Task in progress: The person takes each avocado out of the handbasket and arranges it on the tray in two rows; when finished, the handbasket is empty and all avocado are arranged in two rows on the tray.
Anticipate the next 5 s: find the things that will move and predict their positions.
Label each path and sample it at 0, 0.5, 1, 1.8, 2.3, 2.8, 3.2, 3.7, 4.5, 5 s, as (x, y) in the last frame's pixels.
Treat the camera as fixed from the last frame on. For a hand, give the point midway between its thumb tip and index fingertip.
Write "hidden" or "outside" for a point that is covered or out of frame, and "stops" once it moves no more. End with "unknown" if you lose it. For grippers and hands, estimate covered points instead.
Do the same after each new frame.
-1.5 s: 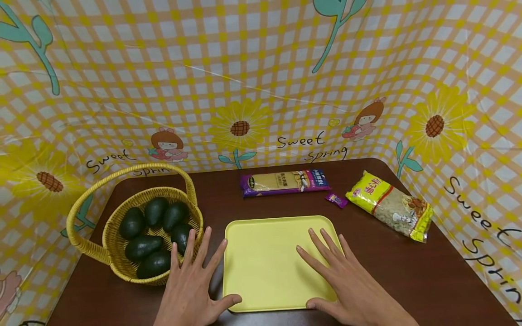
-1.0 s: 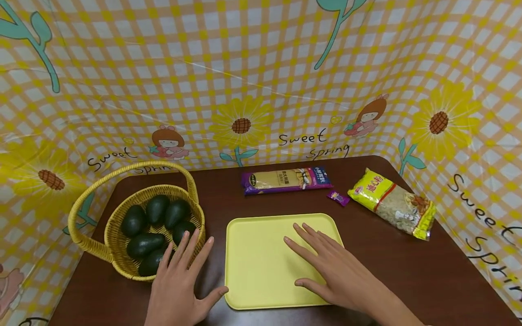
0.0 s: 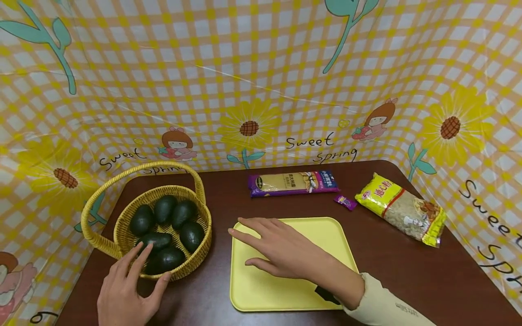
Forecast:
dark green avocado: (192, 236) (192, 236) (192, 236) (192, 236) (192, 236) (187, 238) (187, 238) (187, 236) (183, 227) (192, 223)
left hand: (176, 254) (159, 258) (158, 263) stops
right hand: (252, 246) (229, 241) (212, 239) (196, 232) (196, 235) (197, 240) (198, 242) (199, 240) (196, 229) (202, 225)

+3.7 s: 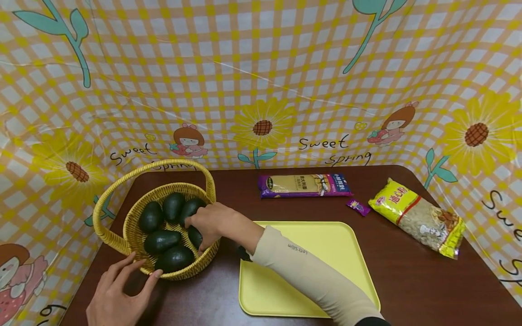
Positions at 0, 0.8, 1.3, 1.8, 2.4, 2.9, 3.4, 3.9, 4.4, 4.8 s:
dark green avocado: (197, 236) (195, 227) (203, 224) (215, 223) (225, 230) (236, 241) (243, 255) (246, 268) (250, 278) (251, 284)
right hand: (208, 239) (206, 229) (212, 226) (224, 225) (234, 233) (246, 243) (252, 257) (257, 268) (260, 279) (262, 285)

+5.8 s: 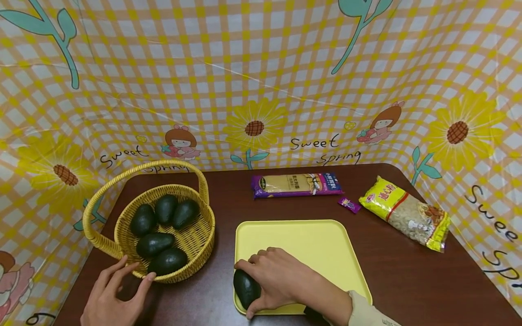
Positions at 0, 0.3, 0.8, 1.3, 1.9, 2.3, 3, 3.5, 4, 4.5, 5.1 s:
right hand: (255, 289) (255, 288) (246, 275) (233, 266) (210, 258) (200, 252) (191, 254) (185, 258) (182, 258) (184, 260) (189, 258)

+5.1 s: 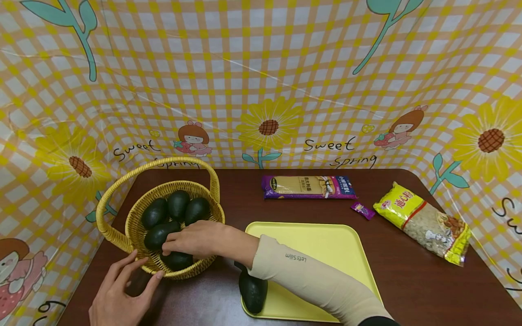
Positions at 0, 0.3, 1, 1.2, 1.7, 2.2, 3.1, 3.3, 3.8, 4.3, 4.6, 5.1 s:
dark green avocado: (177, 259) (179, 258) (182, 256) (182, 256) (184, 248) (188, 240) (205, 230) (207, 229) (217, 228) (229, 229) (238, 232) (247, 235)
right hand: (198, 256) (197, 256) (197, 258) (196, 258) (197, 252) (201, 243) (216, 232) (218, 232) (227, 230) (238, 234) (247, 236) (257, 238)

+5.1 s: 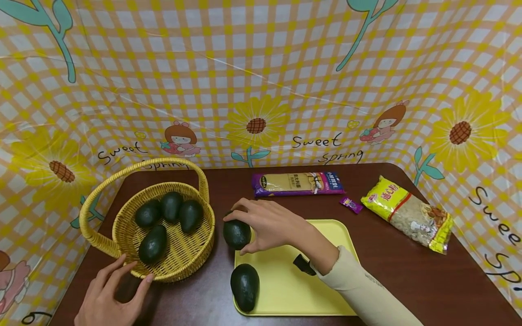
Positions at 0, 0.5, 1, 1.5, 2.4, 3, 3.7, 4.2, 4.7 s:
dark green avocado: (237, 234) (247, 238) (254, 244) (261, 250) (272, 266) (275, 277) (275, 286) (274, 290) (275, 286)
right hand: (247, 236) (256, 240) (264, 245) (271, 252) (281, 268) (283, 279) (282, 291) stops

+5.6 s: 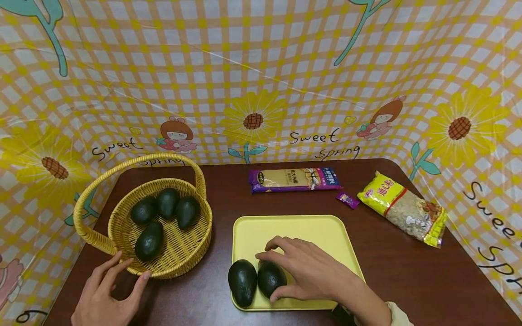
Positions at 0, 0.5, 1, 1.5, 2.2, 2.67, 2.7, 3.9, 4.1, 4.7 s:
right hand: (276, 277) (268, 263) (256, 246) (247, 241) (238, 235) (227, 235) (226, 236) (206, 236) (205, 233) (203, 222)

